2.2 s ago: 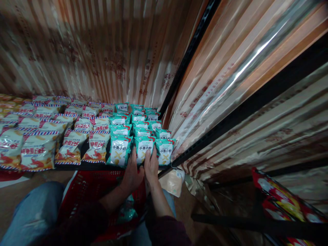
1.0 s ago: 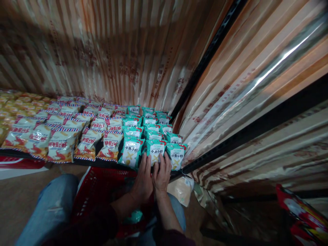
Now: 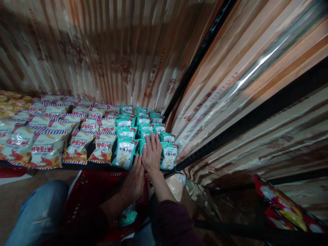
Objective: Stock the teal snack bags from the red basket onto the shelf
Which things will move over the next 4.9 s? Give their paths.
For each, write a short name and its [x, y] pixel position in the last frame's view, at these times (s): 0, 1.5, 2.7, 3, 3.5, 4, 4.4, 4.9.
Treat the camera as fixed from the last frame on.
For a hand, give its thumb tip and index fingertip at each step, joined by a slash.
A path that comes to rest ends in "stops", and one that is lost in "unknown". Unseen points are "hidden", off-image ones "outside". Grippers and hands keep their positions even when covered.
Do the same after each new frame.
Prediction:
left hand: [141, 175]/[146, 161] [137, 185]/[142, 171] [123, 175]/[126, 161] [123, 175]/[127, 161] [122, 176]/[126, 162] [124, 175]/[128, 161] [123, 175]/[127, 161] [122, 172]/[123, 158]
right hand: [146, 146]/[146, 135] [143, 168]/[145, 155] [143, 161]/[146, 151] [143, 160]/[146, 150] [142, 164]/[148, 154] [146, 157]/[154, 147] [145, 161]/[153, 151] [143, 161]/[148, 152]

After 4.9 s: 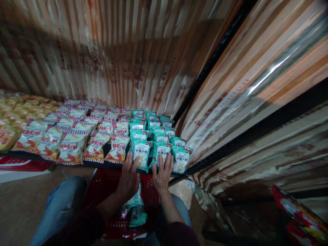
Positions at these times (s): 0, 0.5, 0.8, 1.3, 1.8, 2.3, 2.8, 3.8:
left hand: [136, 172]/[138, 159] [133, 141]/[128, 132] [136, 134]/[130, 127] [139, 134]/[134, 127] [138, 151]/[133, 137] [142, 167]/[141, 154] [121, 194]/[127, 182] [115, 167]/[116, 155]
right hand: [155, 164]/[160, 155] [146, 160]/[150, 147] [152, 135]/[153, 124] [144, 125]/[144, 120] [165, 139]/[168, 128] [159, 168]/[163, 156] [130, 198]/[126, 182] [115, 168]/[116, 157]

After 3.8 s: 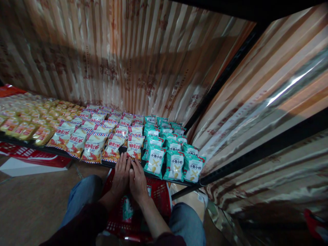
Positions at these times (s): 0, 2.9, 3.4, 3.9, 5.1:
teal snack bag: [128, 207] [136, 196] [133, 200] [138, 197] [134, 201]
left hand: [130, 170]/[132, 158] [139, 193]/[138, 192] [136, 193]/[135, 192] [140, 213]/[143, 200] [126, 210]/[132, 191]

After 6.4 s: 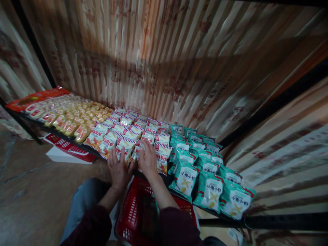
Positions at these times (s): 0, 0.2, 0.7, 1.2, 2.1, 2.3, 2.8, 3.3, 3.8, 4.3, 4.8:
white and red snack bag with striped edges: [124, 150] [125, 149] [125, 148] [125, 148] [137, 157] [154, 163] [162, 162] stops
left hand: [132, 159]/[124, 148] [130, 158]/[126, 147] [128, 156]/[125, 145] [128, 157]/[125, 146] [140, 167]/[135, 155] [155, 174]/[150, 160] [164, 176]/[161, 162] [157, 177]/[158, 164] [158, 176]/[157, 162] stops
right hand: [142, 148]/[141, 142] [136, 134]/[137, 130] [135, 127]/[134, 126] [141, 125]/[139, 126] [159, 162]/[162, 152] [168, 166]/[167, 156] [166, 167]/[175, 159] [165, 168]/[171, 161] [167, 168]/[171, 162] [168, 169]/[174, 161] [166, 168]/[170, 162]

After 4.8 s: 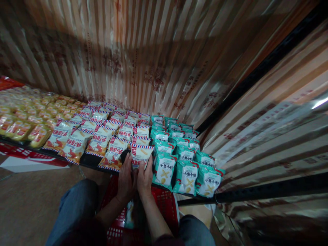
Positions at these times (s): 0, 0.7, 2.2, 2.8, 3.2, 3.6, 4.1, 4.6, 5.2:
white and red snack bag with striped edges: [141, 157] [139, 159] [136, 163] stops
left hand: [135, 170]/[130, 157] [135, 171]/[130, 159] [102, 147]/[93, 135] [105, 148]/[100, 135] [97, 149]/[91, 136] [81, 148]/[71, 138] [80, 143]/[69, 134] [83, 143]/[66, 135] [83, 142]/[67, 135]
right hand: [143, 162]/[149, 154] [140, 165]/[151, 155] [117, 121]/[115, 113] [117, 120]/[115, 112] [115, 116]/[112, 112] [105, 117]/[103, 112] [105, 121]/[103, 118] [103, 122]/[104, 119] [108, 130]/[109, 129]

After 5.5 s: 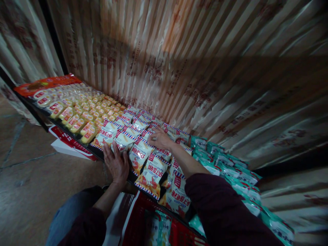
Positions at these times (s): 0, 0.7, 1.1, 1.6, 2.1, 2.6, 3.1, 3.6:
white and red snack bag with striped edges: [177, 195] [177, 195] [177, 195] [177, 195] [177, 197] [178, 204] [180, 193] [178, 191]
left hand: [126, 152]/[114, 142] [125, 153]/[120, 142] [126, 154]/[116, 143] [154, 203]/[158, 188] [158, 202]/[162, 187] [160, 193]/[159, 176] [164, 186]/[158, 169] [160, 183]/[156, 169]
right hand: [149, 142]/[149, 143] [142, 134]/[136, 132] [153, 134]/[148, 133] [177, 175]/[172, 157] [170, 211]/[179, 194] [178, 210]/[196, 201] [177, 197]/[192, 190] [171, 196]/[192, 191]

